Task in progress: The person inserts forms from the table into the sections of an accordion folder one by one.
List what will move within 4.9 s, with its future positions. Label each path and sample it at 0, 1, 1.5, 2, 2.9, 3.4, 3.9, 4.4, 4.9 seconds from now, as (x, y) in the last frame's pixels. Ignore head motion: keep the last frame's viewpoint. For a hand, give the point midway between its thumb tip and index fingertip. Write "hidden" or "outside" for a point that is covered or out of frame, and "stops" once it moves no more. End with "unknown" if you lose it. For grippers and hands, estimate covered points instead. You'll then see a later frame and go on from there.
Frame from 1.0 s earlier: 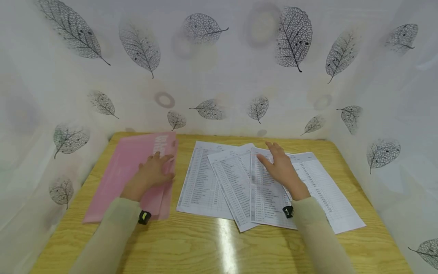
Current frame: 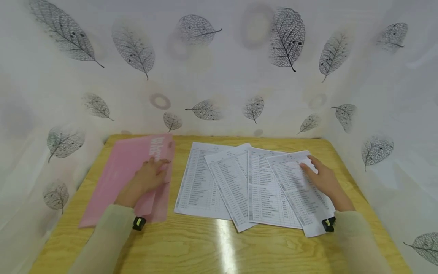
white printed form: (308, 190) (308, 190) (308, 190) (308, 189) (307, 189) (306, 186) (299, 182) (285, 172) (268, 165)
left hand: (167, 165) (161, 164) (159, 161) (158, 160) (157, 159) (155, 158) (154, 158) (154, 158) (151, 155)
right hand: (306, 161) (337, 172) (335, 177) (331, 180) (329, 184) (329, 182) (325, 181) (311, 173) (293, 163)

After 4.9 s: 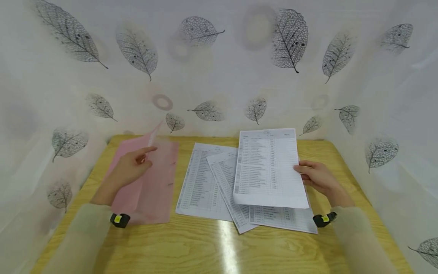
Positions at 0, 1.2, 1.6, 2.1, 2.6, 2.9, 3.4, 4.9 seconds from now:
white printed form: (270, 166) (224, 159) (205, 160) (189, 163) (181, 162) (180, 157) (180, 157) (167, 166)
left hand: (153, 155) (144, 151) stops
right hand: (295, 165) (250, 154) (232, 153) (216, 154) (208, 153) (207, 150) (205, 148) (192, 153)

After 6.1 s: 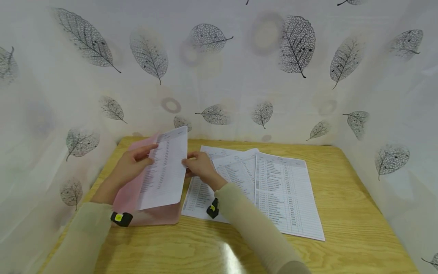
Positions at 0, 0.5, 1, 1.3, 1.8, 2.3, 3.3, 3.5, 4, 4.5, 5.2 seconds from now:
white printed form: (162, 170) (155, 171) (152, 172) (151, 172) (149, 172) (148, 173) stops
right hand: (182, 160) (174, 163) (168, 165) (166, 165) (163, 166) (167, 163) (236, 157) (252, 159) (290, 166) (309, 173) (311, 176)

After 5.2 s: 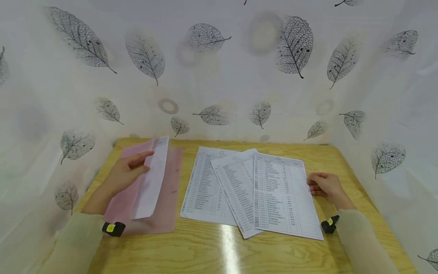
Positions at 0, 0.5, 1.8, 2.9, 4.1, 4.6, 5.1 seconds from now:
white printed form: (284, 193) (283, 192) (280, 195) (270, 190) (231, 177) (213, 173) (200, 170)
right hand: (309, 176) (306, 178) (304, 175) (288, 170) (252, 158) (236, 154) (226, 153)

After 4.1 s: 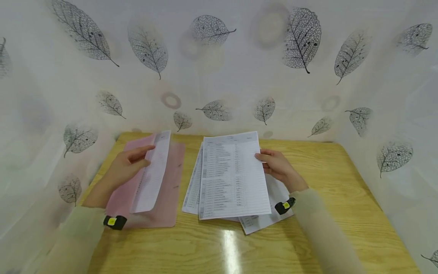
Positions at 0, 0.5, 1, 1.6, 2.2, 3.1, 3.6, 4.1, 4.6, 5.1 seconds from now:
white printed form: (234, 174) (216, 169) (203, 166) (197, 163) (188, 170) (170, 177) (163, 179) (159, 180) (157, 180) (156, 180)
right hand: (255, 154) (239, 151) (229, 149) (222, 146) (214, 149) (197, 155) (184, 159) (179, 160) (173, 161) (170, 161)

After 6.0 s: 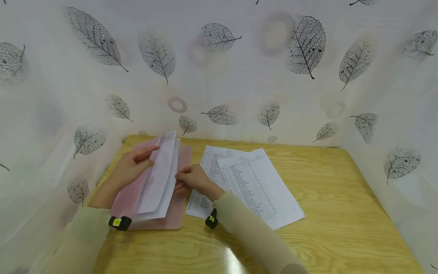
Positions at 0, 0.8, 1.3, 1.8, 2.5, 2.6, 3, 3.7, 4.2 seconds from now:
right hand: (174, 178) (170, 179) (185, 173) (215, 167) (248, 162) (252, 162) (265, 162) (279, 164) (281, 166)

